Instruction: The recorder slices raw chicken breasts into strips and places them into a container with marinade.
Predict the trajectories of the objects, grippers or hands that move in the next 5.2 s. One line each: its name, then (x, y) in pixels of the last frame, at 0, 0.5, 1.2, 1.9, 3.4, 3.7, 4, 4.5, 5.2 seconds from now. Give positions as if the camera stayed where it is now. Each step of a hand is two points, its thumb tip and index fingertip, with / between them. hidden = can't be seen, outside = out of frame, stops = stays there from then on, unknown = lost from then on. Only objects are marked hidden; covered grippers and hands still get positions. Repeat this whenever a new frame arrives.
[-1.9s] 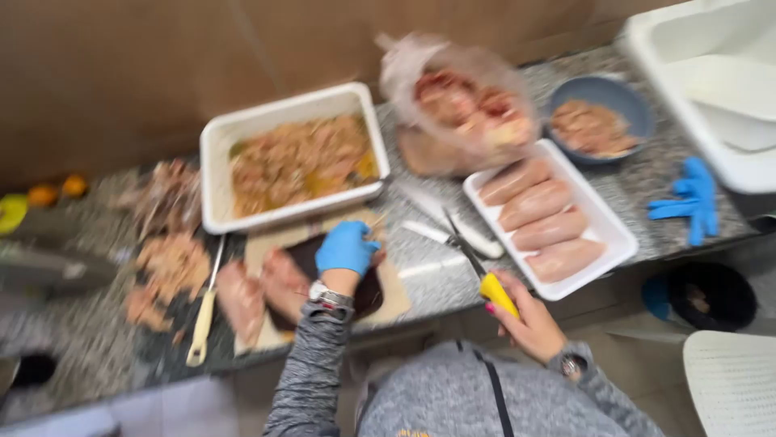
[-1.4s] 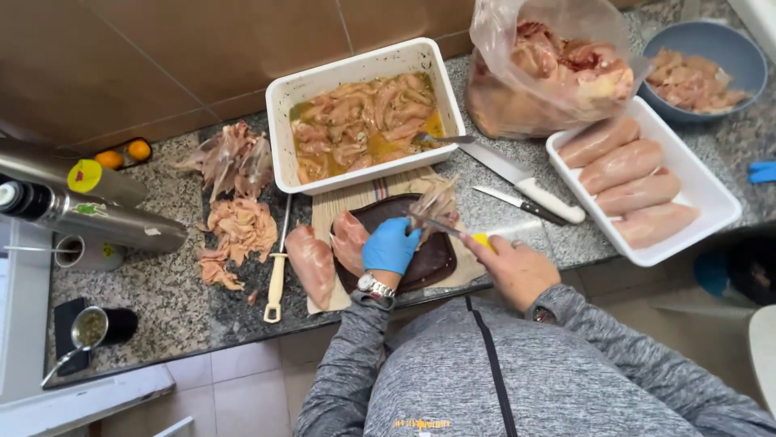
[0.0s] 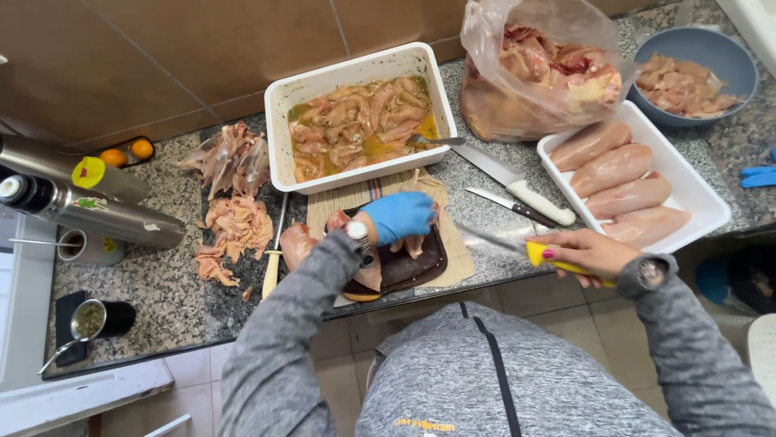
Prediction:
yellow-handled knife: (524, 250) (501, 240) (437, 223) (439, 210) (561, 255) (597, 269) (567, 248) (491, 225) (433, 236)
chicken breast bone: (416, 231) (410, 229) (404, 232) (408, 231) (443, 229) (443, 229) (432, 233) (419, 238) (209, 156)
left hand: (425, 232)/(429, 222) (417, 204)/(401, 190) (410, 208)/(397, 208) (408, 211)/(394, 213) (658, 102)/(639, 108) (644, 121)/(649, 99) (547, 157)/(535, 147) (425, 237)/(415, 240) (212, 166)/(208, 169)
right hand: (546, 256)/(527, 245) (515, 273)/(511, 238) (456, 243)/(440, 214) (469, 233)/(434, 214) (578, 280)/(567, 248) (613, 292)/(605, 258) (594, 265)/(585, 261) (514, 240)/(511, 239) (448, 255)/(452, 254)

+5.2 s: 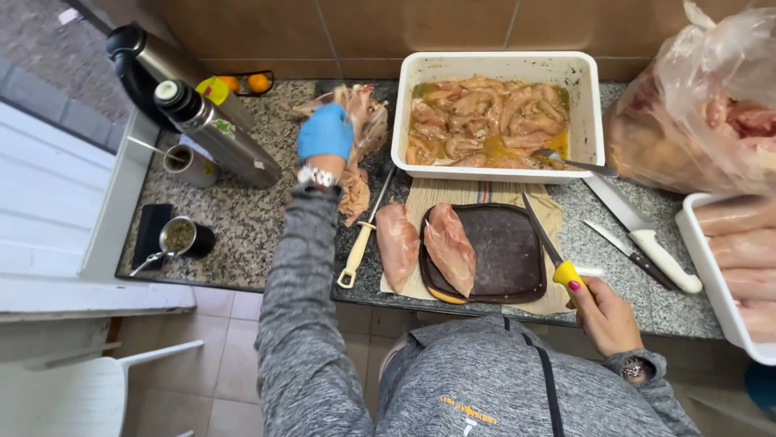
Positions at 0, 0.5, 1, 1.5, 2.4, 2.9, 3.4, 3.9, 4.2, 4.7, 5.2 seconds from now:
yellow-handled knife: (558, 261) (558, 271) (552, 267) (560, 263) (532, 241) (508, 237) (513, 256) (522, 286) (533, 286) (538, 263) (527, 260)
chicken breast bone: (353, 112) (355, 96) (322, 75) (342, 71) stops
chicken tenderloin strip: hidden hidden hidden hidden hidden (448, 237) (453, 238) (442, 236) (396, 247) (366, 255) (362, 241)
left hand: (351, 122)/(344, 124) (353, 114)/(343, 82) (371, 76)/(359, 70) (460, 243)/(442, 233) (451, 245)/(437, 241) (455, 247)/(439, 240) (459, 247)/(443, 240) (448, 248)/(434, 239) (389, 239)/(383, 234) (362, 244)/(366, 235) (359, 222)/(353, 225)
right hand: (574, 287)/(571, 285) (571, 298)/(571, 293) (552, 295)/(560, 292) (561, 294)/(569, 286) (548, 252)/(554, 249) (523, 240)/(536, 232) (525, 258)/(531, 251) (535, 290)/(542, 281) (549, 291)/(551, 286) (556, 275)/(558, 285) (542, 269)/(544, 277)

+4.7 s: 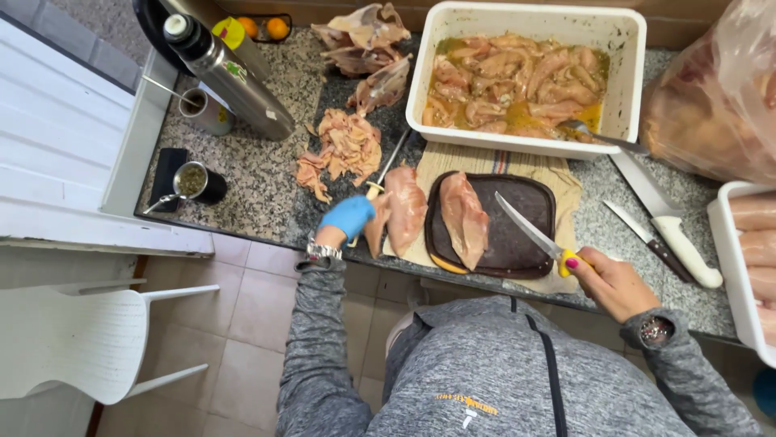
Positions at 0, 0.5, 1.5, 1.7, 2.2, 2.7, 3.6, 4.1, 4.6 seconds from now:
yellow-handled knife: (554, 251) (543, 246) (605, 271) (614, 270) (544, 265) (543, 260) (529, 220) (539, 241) (495, 235)
raw chicken breast: (463, 218) (463, 218) (452, 228) (467, 232) (485, 209) (486, 217) stops
chicken tenderloin strip: (376, 225) (372, 210) (360, 186) stops
left hand: (373, 213)/(378, 204) (371, 190)/(365, 193) (483, 221)/(471, 205) (516, 220)/(507, 197) (460, 247)/(457, 232) (477, 247)/(487, 246) (452, 261)/(461, 227) (449, 253)/(453, 236) (434, 162)/(465, 148)
right hand: (572, 265)/(572, 276) (557, 258)/(559, 267) (617, 291)/(603, 307) (622, 291)/(607, 306) (547, 283)/(542, 290) (545, 274)/(545, 280) (519, 247)/(544, 236) (525, 268)/(547, 259) (463, 263)/(480, 240)

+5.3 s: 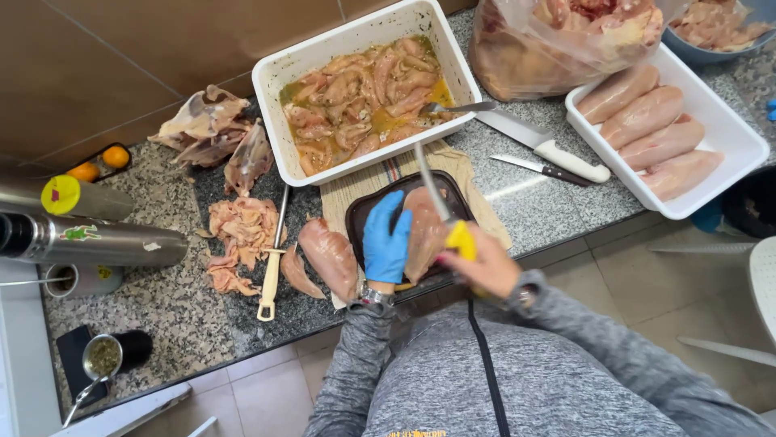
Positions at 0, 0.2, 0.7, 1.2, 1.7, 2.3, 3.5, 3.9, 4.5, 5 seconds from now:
yellow-handled knife: (450, 222) (488, 214) (473, 211) (434, 194) (461, 216) (471, 250) (443, 254) (446, 265) (440, 282) (449, 302)
raw chicken breast: (423, 232) (427, 229) (427, 224) (424, 217) (436, 217) (441, 221) (436, 217) stops
left hand: (395, 212)/(393, 196) (416, 219)/(399, 191) (462, 245)/(419, 201) (462, 238)/(425, 199) (462, 237)/(429, 196) (458, 236)/(434, 197) (451, 231)/(433, 196) (456, 235)/(438, 198) (459, 237)/(440, 200) (452, 234)/(430, 194)
right hand: (445, 259)/(451, 243) (501, 245)/(507, 229) (499, 228)/(490, 206) (459, 201)/(450, 189) (484, 229)/(477, 215) (491, 267)/(487, 250) (461, 268)/(459, 253) (468, 283)/(467, 269) (459, 296)/(459, 282) (468, 318)/(466, 304)

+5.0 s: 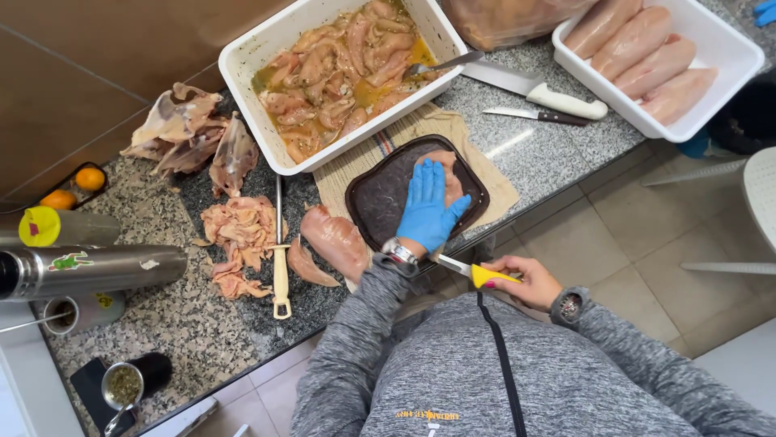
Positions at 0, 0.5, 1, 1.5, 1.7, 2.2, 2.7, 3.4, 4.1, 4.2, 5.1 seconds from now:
yellow-handled knife: (469, 271) (544, 217) (522, 162) stops
raw chicken breast: (440, 188) (444, 215) (441, 200) stops
thin chicken slice: hidden hidden (418, 193) (327, 161) (306, 143) (292, 110) (300, 92) (396, 67) (397, 88) stops
metal fork: (445, 64) (445, 64) (445, 64) (437, 65) (428, 66) (375, 77) (402, 13) outside (384, 109) (388, 107) (432, 57)
left hand: (464, 200)/(435, 163) (440, 190)/(443, 174) (422, 200)/(418, 193) (331, 156)/(323, 155) (301, 120)/(290, 119) (282, 93)/(269, 94) (292, 67)/(279, 72) (366, 70)/(355, 70) (265, 118)/(256, 123) (260, 127)/(256, 132) (268, 131)/(260, 129)
right hand: (492, 283)/(486, 270) (577, 236)/(566, 230) (537, 177)/(547, 149) (459, 56)/(459, 51) (447, 49)/(449, 42) (390, 50)/(372, 48) (415, 8)/(415, 8) outside (406, 86)/(395, 90) (405, 88)/(392, 94) (439, 48)/(435, 41)

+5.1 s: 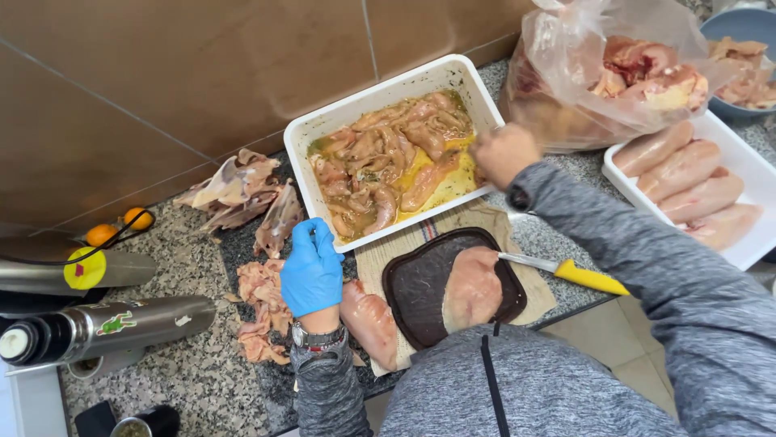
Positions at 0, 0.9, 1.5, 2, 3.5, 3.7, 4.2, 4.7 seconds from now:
yellow-handled knife: (559, 268) (559, 268) (553, 276) (560, 280) (501, 289) (490, 286) (497, 307) (493, 318)
metal fork: (475, 161) (495, 176) (502, 174) stops
left hand: (324, 230)/(316, 225) (415, 280)/(410, 269) (497, 273)/(492, 240) (472, 303)/(450, 267) (508, 305)/(483, 261) (506, 301)/(481, 258) (505, 299)/(487, 258) (492, 289)/(483, 255)
right hand: (485, 158)/(481, 151) (506, 179)/(504, 173) (586, 276)/(601, 251) (587, 309)/(589, 286) (528, 296)/(516, 281) (519, 296)/(508, 279) (522, 321)/(514, 302) (521, 330)/(513, 311)

